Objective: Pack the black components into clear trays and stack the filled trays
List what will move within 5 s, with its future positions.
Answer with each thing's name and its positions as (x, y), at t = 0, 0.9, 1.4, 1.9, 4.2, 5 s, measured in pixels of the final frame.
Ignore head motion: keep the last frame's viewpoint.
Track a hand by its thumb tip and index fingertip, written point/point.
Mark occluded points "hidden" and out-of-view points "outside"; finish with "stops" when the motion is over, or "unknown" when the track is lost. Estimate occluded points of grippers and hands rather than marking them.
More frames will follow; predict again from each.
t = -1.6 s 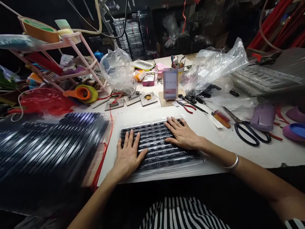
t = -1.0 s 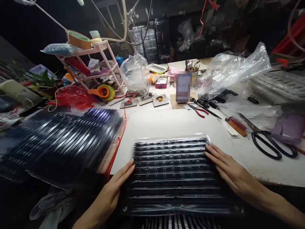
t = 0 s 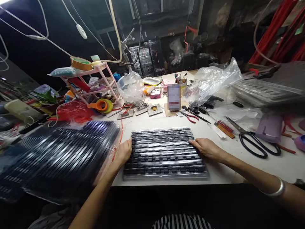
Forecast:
clear tray of black components: (163, 153) (160, 154) (213, 186) outside hidden hidden
clear plastic tray lid: hidden hidden hidden hidden (64, 170) (55, 171)
right hand: (190, 140)/(197, 149) (187, 151)/(185, 140) outside/(268, 214) outside (212, 166)/(204, 162) (105, 131)/(107, 127)

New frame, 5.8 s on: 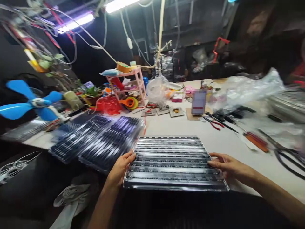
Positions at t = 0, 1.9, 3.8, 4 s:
clear tray of black components: (173, 162) (186, 152) (183, 162) (184, 159)
clear plastic tray lid: (173, 161) (124, 134) stops
left hand: (138, 154)/(142, 152) (133, 151)/(131, 147) (145, 155)/(142, 148) unknown

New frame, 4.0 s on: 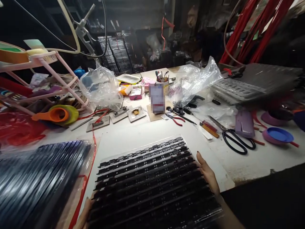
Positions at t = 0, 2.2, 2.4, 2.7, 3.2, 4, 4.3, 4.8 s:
clear tray of black components: (150, 188) (159, 185) (160, 185) (157, 188) (151, 183) (153, 181) (150, 180) (150, 178)

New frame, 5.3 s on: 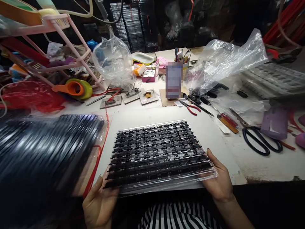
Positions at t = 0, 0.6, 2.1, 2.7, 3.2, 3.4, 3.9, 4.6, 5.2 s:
clear tray of black components: (157, 155) (162, 155) (157, 154) (156, 151) (157, 148) stops
left hand: (101, 175)/(102, 159) (113, 177)/(112, 157) (113, 173)/(110, 158) (113, 172)/(111, 157) (109, 171)/(107, 159) (115, 171)/(110, 157) (116, 171)/(111, 156) (116, 173)/(112, 157) (105, 177)/(113, 171)
right hand: (204, 150)/(198, 143) (206, 156)/(201, 145) (208, 150)/(199, 144) (210, 149)/(201, 140) (211, 149)/(201, 139) (212, 149)/(201, 140) (211, 149)/(201, 143) (208, 150)/(202, 141) (210, 155)/(203, 146)

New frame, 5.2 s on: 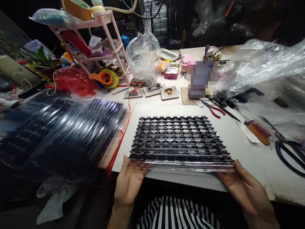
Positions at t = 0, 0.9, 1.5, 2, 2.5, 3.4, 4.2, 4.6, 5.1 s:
clear tray of black components: (178, 141) (175, 140) (177, 139) (180, 136) (181, 134) (183, 137) (180, 147) (169, 151) (168, 151)
left hand: (128, 156)/(136, 152) (129, 154)/(133, 143) (127, 156)/(135, 151) (125, 149)/(135, 144) (124, 146)/(135, 148) (124, 148)/(135, 145) (127, 149)/(134, 144) (132, 158)/(130, 147) (148, 139)/(143, 128)
right hand: (234, 159)/(226, 149) (236, 158)/(229, 150) (243, 162)/(227, 160) (252, 156)/(236, 159) (256, 155)/(239, 156) (254, 157)/(239, 157) (233, 180)/(223, 181) (203, 187)/(198, 192) (196, 181)/(186, 168)

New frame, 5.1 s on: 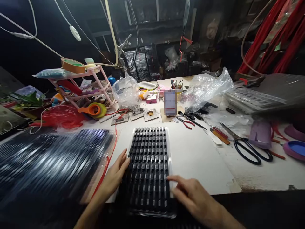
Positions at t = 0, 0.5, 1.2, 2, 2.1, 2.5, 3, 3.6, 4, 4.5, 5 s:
clear tray of black components: (149, 167) (161, 164) (157, 161) (158, 161) (159, 161) (159, 160) (157, 160) (156, 157) (158, 156) (159, 157) (156, 158)
left hand: (131, 159)/(128, 149) (145, 148)/(144, 137) (117, 158)/(117, 155) (118, 151)/(121, 148) (118, 152)/(121, 149) (118, 152)/(121, 150) (121, 158)/(120, 154) (121, 161)/(120, 157) (118, 173)/(118, 166) (128, 180)/(118, 163) (132, 180)/(123, 162)
right hand: (172, 189)/(166, 179) (175, 215)/(162, 197) (196, 154)/(192, 152) (191, 146)/(188, 143) (191, 146)/(188, 143) (190, 147)/(189, 143) (197, 151)/(192, 145) (197, 152)/(192, 146) stops

